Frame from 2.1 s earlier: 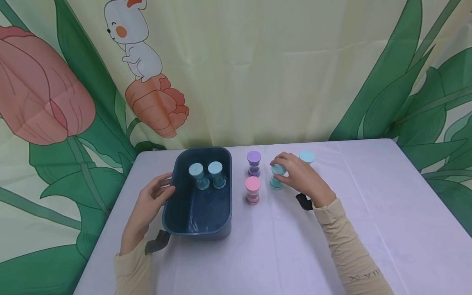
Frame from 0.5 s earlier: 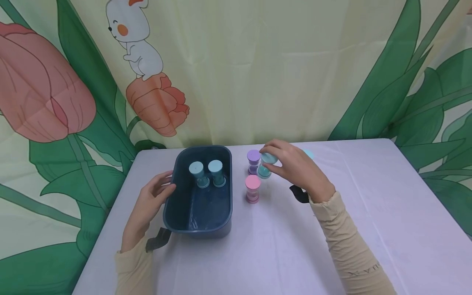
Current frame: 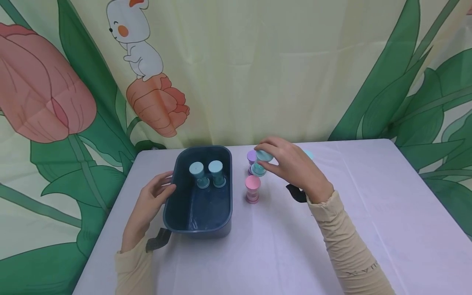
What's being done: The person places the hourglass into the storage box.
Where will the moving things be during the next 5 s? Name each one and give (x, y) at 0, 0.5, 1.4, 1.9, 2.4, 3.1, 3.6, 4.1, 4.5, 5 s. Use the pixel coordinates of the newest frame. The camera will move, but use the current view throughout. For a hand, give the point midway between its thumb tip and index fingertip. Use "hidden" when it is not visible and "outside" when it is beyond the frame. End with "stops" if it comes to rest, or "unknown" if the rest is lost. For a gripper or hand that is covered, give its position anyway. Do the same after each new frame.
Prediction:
teal hourglass: (261, 162) (253, 159) (234, 160) (222, 162) (211, 165) (201, 174) (198, 177) (198, 183) (197, 188) (196, 189)
right hand: (260, 159) (252, 154) (230, 155) (217, 156) (205, 160) (193, 168) (188, 173) (188, 181) (187, 184) (187, 187)

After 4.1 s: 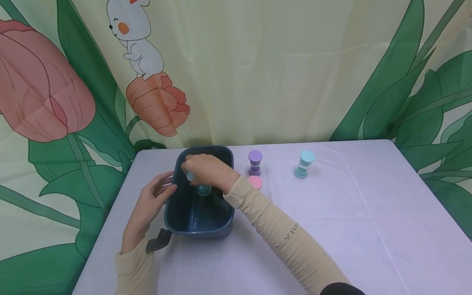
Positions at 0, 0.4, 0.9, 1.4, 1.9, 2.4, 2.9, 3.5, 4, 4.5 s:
right hand: (190, 182) (188, 184) (188, 187) (188, 188) (188, 187) (192, 184) (201, 179) (216, 175) (229, 174) (241, 175)

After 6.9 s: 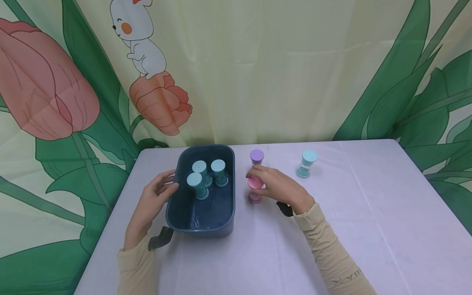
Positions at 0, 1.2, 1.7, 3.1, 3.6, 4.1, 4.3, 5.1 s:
pink hourglass: (255, 189) (255, 180) (254, 175) (246, 169) (243, 168) (243, 166) (242, 165) (232, 165)
right hand: (252, 187) (253, 176) (252, 172) (245, 166) (241, 165) (238, 163) (238, 161) (228, 162)

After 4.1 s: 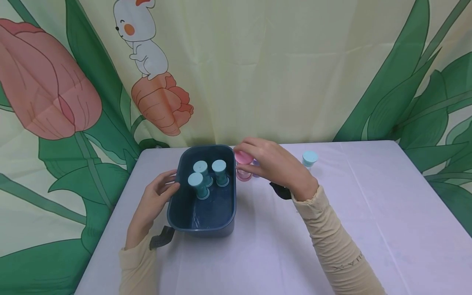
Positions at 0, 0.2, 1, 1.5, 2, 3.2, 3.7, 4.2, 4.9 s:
pink hourglass: (244, 166) (244, 165) (233, 165) (228, 166) (223, 168) (220, 178) (220, 181) (220, 183) (219, 186)
right hand: (239, 163) (239, 161) (229, 162) (223, 162) (218, 163) (215, 175) (214, 178) (214, 180) (214, 184)

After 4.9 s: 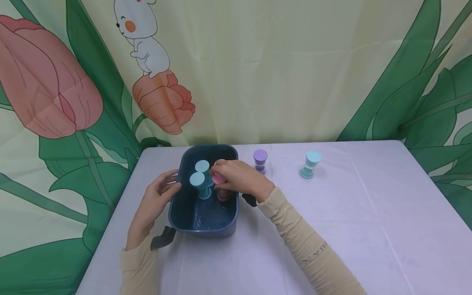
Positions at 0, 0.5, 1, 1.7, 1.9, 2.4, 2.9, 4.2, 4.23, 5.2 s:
right hand: (216, 184) (216, 185) (215, 184) (220, 178) (224, 176) (236, 171) (245, 166) (257, 160) stops

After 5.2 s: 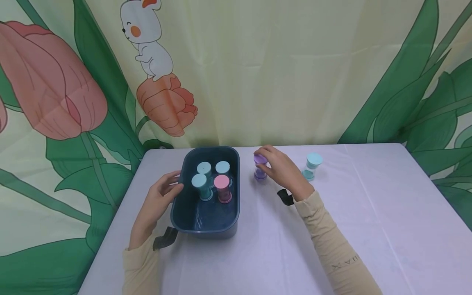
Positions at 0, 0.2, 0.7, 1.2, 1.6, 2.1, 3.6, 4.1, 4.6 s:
purple hourglass: (260, 166) (260, 167) (258, 168) (256, 171) (254, 170) (252, 169) (225, 175) (215, 181) (207, 185)
right hand: (258, 161) (258, 161) (258, 163) (255, 166) (253, 166) (250, 164) (219, 171) (209, 176) (200, 182)

